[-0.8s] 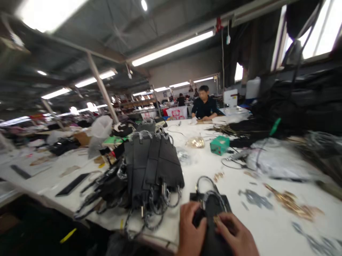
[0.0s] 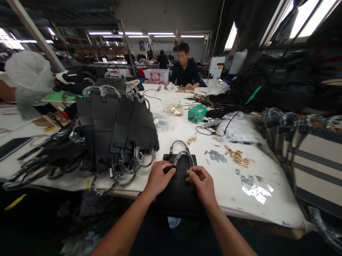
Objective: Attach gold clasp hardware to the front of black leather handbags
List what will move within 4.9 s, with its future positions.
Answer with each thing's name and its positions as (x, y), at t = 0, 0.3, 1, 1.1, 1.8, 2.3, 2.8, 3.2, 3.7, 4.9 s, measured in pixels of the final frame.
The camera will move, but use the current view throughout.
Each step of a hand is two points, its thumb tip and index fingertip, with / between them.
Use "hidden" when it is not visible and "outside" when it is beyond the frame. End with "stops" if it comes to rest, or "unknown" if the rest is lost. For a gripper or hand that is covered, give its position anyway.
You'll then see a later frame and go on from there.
left hand: (173, 170)/(173, 167) (175, 174)/(173, 165) (179, 178)/(181, 175) (178, 178)/(181, 175) (176, 178)/(178, 175) (175, 176)/(179, 174) (175, 175)/(179, 175) (176, 175)/(179, 174) (175, 174)/(178, 175) (176, 176)/(178, 175)
right hand: (191, 172)/(192, 171) (193, 171)/(193, 170) (197, 177)/(194, 173) (196, 177)/(192, 173) (187, 176)/(183, 173) (189, 176)/(185, 171) (189, 177)/(184, 173) (190, 177)/(184, 174) (189, 177)/(186, 177) (189, 178)/(186, 177)

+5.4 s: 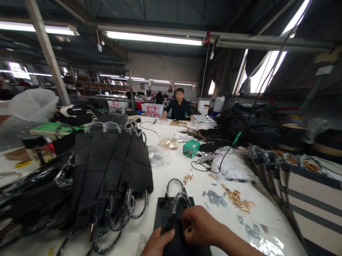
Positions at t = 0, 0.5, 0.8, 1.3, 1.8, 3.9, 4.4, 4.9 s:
black leather handbag with wrapped handles: (181, 237) (178, 235) (184, 251) (183, 252) (182, 253) outside (186, 249) (188, 248)
left hand: (174, 230)/(178, 226) (175, 230)/(177, 226) (178, 233)/(178, 229) (178, 232)/(179, 229) (178, 232)/(179, 230) (179, 238)/(177, 236) (181, 233)/(181, 229) (182, 232)/(181, 228)
right hand: (189, 236)/(187, 233) (188, 239)/(186, 234) (191, 235)/(187, 230) (190, 234)/(188, 232) (189, 235)/(185, 234) (189, 243)/(182, 238) (192, 232)/(184, 228) (193, 233)/(186, 230)

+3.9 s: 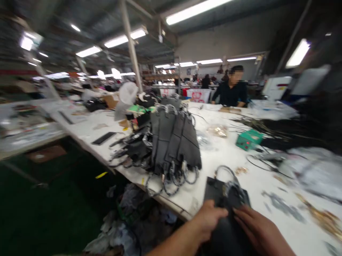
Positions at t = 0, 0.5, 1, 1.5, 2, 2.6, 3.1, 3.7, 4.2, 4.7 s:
black leather handbag with wrapped handles: (228, 226) (238, 224) (239, 224) (238, 224) (238, 223) (236, 224) (235, 223) (234, 222) (251, 243) outside
gold twist-lock clasp: hidden hidden hidden (240, 208) (240, 210) (241, 212) hidden hidden (259, 233) outside
left hand: (230, 211)/(227, 209) (233, 209)/(231, 206) (234, 209)/(231, 206) (233, 209)/(231, 207) (232, 208)/(232, 205) (232, 208)/(232, 205) (232, 208)/(231, 204) (231, 207)/(231, 204) (238, 225)/(239, 218) outside
right hand: (241, 221)/(232, 214) (246, 215)/(236, 207) (246, 216)/(237, 209) (245, 217)/(236, 210) (247, 218)/(238, 211) (244, 218)/(238, 212) (242, 217)/(236, 214) (241, 216)/(235, 213) (273, 235)/(279, 209) outside

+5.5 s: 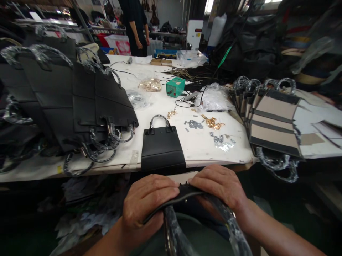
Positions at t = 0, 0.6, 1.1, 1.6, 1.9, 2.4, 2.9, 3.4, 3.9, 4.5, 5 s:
black leather handbag with wrapped handles: (176, 193) (177, 193) (177, 163) (172, 150) (169, 150) (169, 151) (168, 148) (166, 148) (152, 145) (158, 151) (154, 154)
gold twist-lock clasp: hidden hidden (182, 155) (173, 139) (171, 140) (171, 140) (170, 136) (168, 136) hidden hidden hidden
small gold metal fitting: hidden hidden hidden hidden hidden hidden (216, 127) (204, 121) (163, 142) (162, 138) (156, 142)
left hand: (167, 201)/(180, 195) (172, 202)/(187, 198) (165, 153)/(160, 144) (160, 135)/(158, 134) (163, 135)/(156, 140) (155, 139)/(152, 137) (155, 138)/(152, 136) (153, 137)/(151, 137) (148, 138)/(148, 142) (149, 138)/(151, 139) (149, 139)/(151, 139)
right hand: (196, 196)/(190, 185) (199, 198)/(187, 189) (185, 157)/(186, 154) (178, 132)/(179, 130) (211, 127)/(213, 125) (218, 129)/(218, 128) (219, 128)/(220, 124) (206, 123)/(206, 122) (165, 146)/(162, 143) (161, 138)/(162, 141) (156, 143)/(159, 148)

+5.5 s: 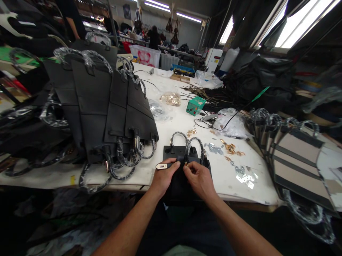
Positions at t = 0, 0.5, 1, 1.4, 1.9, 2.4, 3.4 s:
left hand: (179, 164)/(179, 162) (179, 164)/(178, 163) (179, 164)/(179, 163) (180, 165)/(180, 164) (179, 164)/(179, 162) (178, 164)/(178, 162) (180, 160)/(175, 155)
right hand: (185, 169)/(186, 176) (188, 168)/(188, 176) (187, 171)/(187, 178) (184, 169)/(185, 176) (185, 169)/(185, 165) (184, 168)/(183, 167) (193, 174)/(192, 172)

